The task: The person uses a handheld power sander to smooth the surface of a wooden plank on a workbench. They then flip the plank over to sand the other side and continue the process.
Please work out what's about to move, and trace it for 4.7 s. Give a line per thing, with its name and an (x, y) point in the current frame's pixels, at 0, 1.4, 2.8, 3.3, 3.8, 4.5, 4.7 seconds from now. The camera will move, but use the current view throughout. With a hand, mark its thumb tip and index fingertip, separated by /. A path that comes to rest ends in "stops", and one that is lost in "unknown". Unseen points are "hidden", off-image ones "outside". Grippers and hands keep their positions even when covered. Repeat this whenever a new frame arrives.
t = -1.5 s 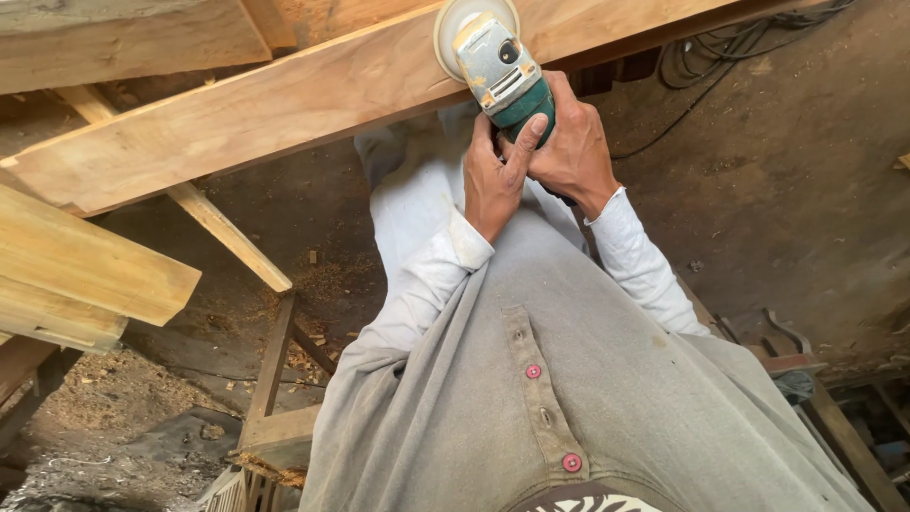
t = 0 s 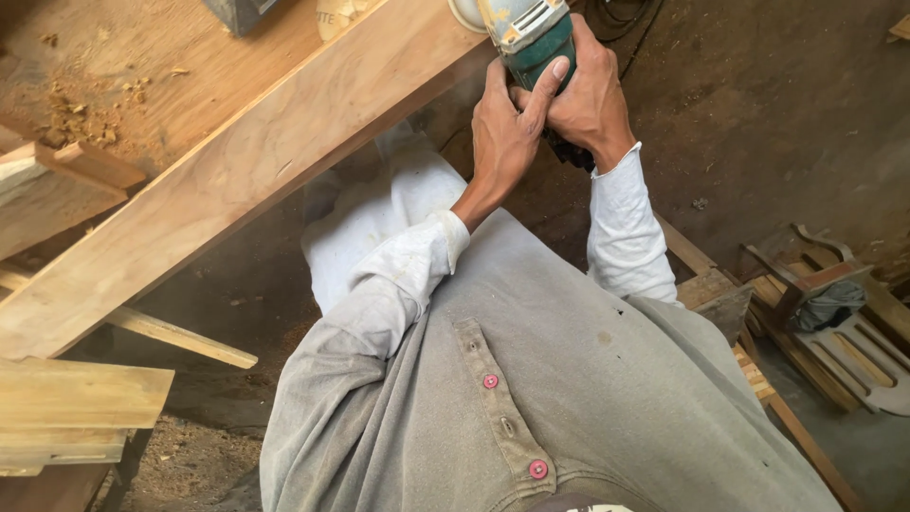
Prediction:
green and silver power sander: (535, 37) (658, 47) (376, 161) (299, 207) (236, 249) (146, 295) (121, 310)
left hand: (557, 65)/(532, 67) (682, 19)/(629, 34) (384, 202)/(388, 176) (307, 247)/(319, 218) (248, 284)/(265, 257) (159, 332)/(186, 302) (137, 343)/(160, 306)

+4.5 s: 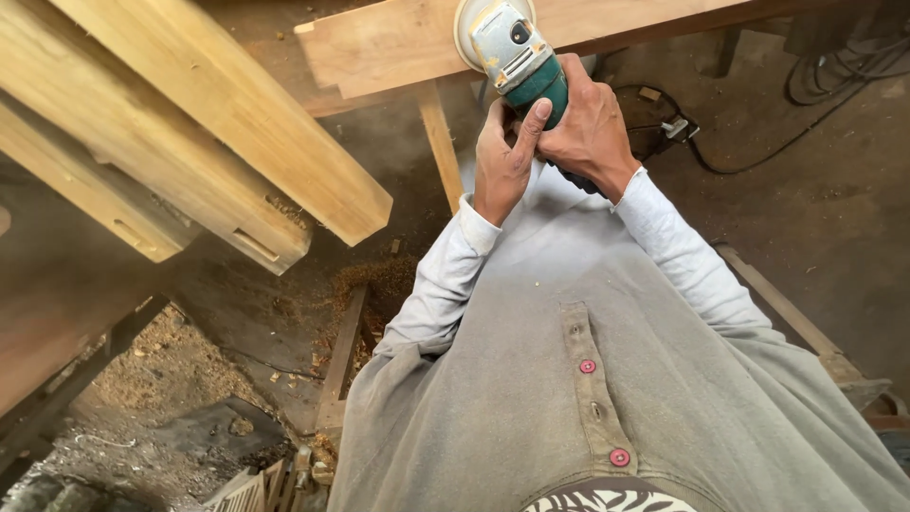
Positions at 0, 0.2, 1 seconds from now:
green and silver power sander: (522, 71) (484, 77) (378, 67)
left hand: (543, 105)/(537, 104) (508, 110)/(506, 97) (402, 99)/(407, 80)
right hand: (525, 118)/(546, 85) (497, 122)/(517, 88) (396, 120)/(425, 75)

